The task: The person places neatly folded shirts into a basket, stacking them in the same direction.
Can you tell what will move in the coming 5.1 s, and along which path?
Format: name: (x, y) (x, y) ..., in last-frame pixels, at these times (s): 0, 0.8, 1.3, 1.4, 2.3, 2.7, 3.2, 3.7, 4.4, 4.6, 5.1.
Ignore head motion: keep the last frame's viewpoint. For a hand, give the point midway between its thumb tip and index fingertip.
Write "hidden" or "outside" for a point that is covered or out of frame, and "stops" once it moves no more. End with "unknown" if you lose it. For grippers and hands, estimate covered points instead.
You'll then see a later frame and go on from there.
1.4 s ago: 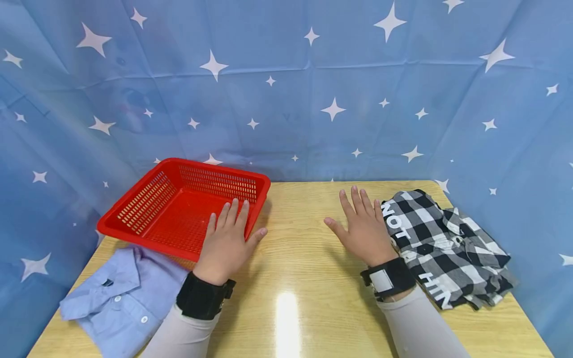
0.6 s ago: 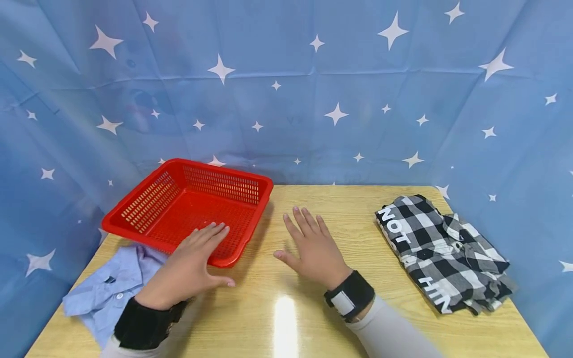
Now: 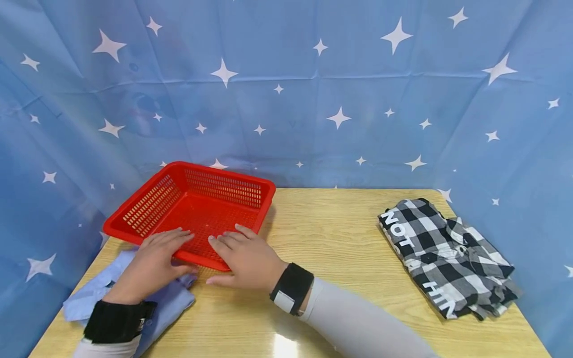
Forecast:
red plastic basket: (192, 215) (203, 216) (238, 218) (244, 219) (303, 212) (305, 208) stops
black and white checked shirt: (446, 260) (446, 260) (446, 260) (446, 260) (446, 260) (446, 260) (446, 260) (446, 260) (446, 257) (447, 260) (441, 280)
left hand: (196, 253) (193, 260) (195, 257) (200, 256) (264, 250) (267, 246) stops
right hand: (210, 259) (235, 266) (281, 265) (289, 264) (347, 249) (351, 242) (346, 241) (422, 220) (422, 246) (421, 250) (420, 270)

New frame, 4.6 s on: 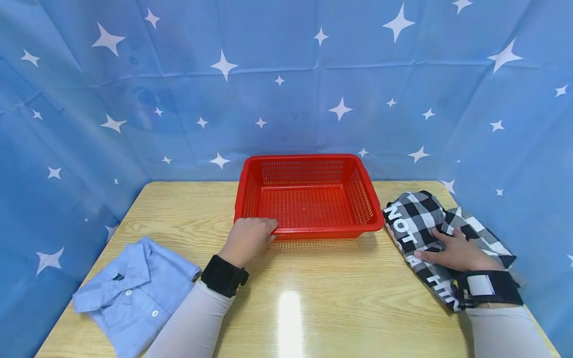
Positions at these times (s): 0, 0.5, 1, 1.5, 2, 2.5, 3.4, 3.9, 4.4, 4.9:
black and white checked shirt: (449, 252) (443, 271) (430, 293) (407, 302) (379, 307) (346, 309) (320, 308) (306, 308) stops
left hand: (272, 236) (272, 235) (274, 235) (273, 234) (271, 234) (273, 233) (275, 232) (280, 227) (261, 269) (243, 274)
right hand: (423, 241) (422, 261) (407, 290) (386, 308) (362, 321) (332, 321) unknown

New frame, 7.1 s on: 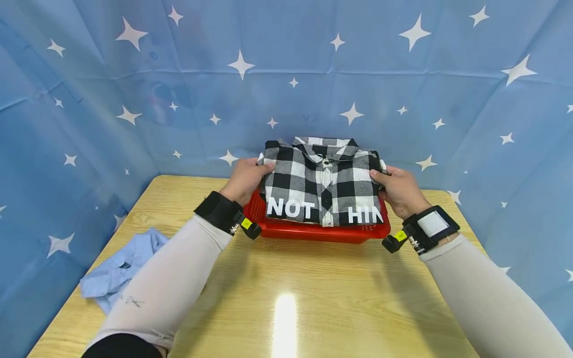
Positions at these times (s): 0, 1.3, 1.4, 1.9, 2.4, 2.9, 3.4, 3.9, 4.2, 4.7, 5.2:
black and white checked shirt: (323, 185) (317, 203) stops
light blue folded shirt: (139, 278) (139, 278) (139, 278) (139, 278) (139, 278) (145, 284) (146, 286) (156, 288) (175, 292) (205, 295) (243, 305)
left hand: (271, 169) (303, 217) (301, 218) (299, 212) (218, 217) (166, 248) (168, 253) (181, 257) (200, 260) (230, 271) (265, 284)
right hand: (364, 171) (335, 215) (335, 216) (337, 209) (340, 241) stops

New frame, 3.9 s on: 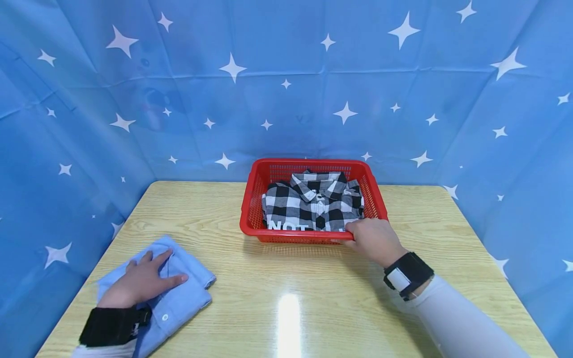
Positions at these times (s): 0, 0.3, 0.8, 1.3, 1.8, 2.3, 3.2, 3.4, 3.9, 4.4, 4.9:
light blue folded shirt: (155, 294) (174, 297) (204, 300) (242, 308) (278, 310) (291, 309) (315, 308) (315, 308) (316, 307) (312, 305) (322, 300)
left hand: (179, 262) (198, 264) (228, 274) (265, 286) (303, 291) unknown
right hand: (343, 240) (342, 241) (342, 240) (341, 240) (341, 241) (340, 241) (354, 274) (362, 281) (348, 295) (338, 294) (353, 287)

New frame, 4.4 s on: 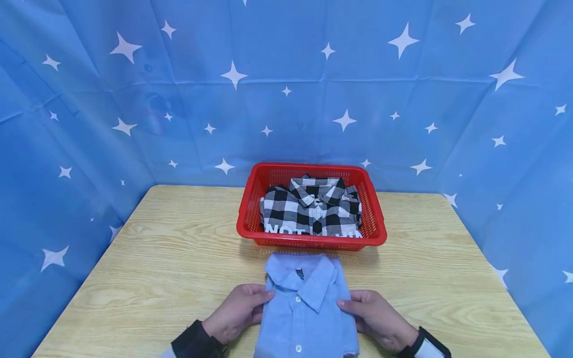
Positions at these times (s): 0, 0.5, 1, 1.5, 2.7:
light blue folded shirt: (306, 309) (315, 304) (323, 223) (317, 193) (311, 206)
left hand: (277, 292) (280, 282) (287, 197) (288, 166) (303, 209)
right hand: (332, 299) (347, 292) (355, 216) (342, 186) unknown

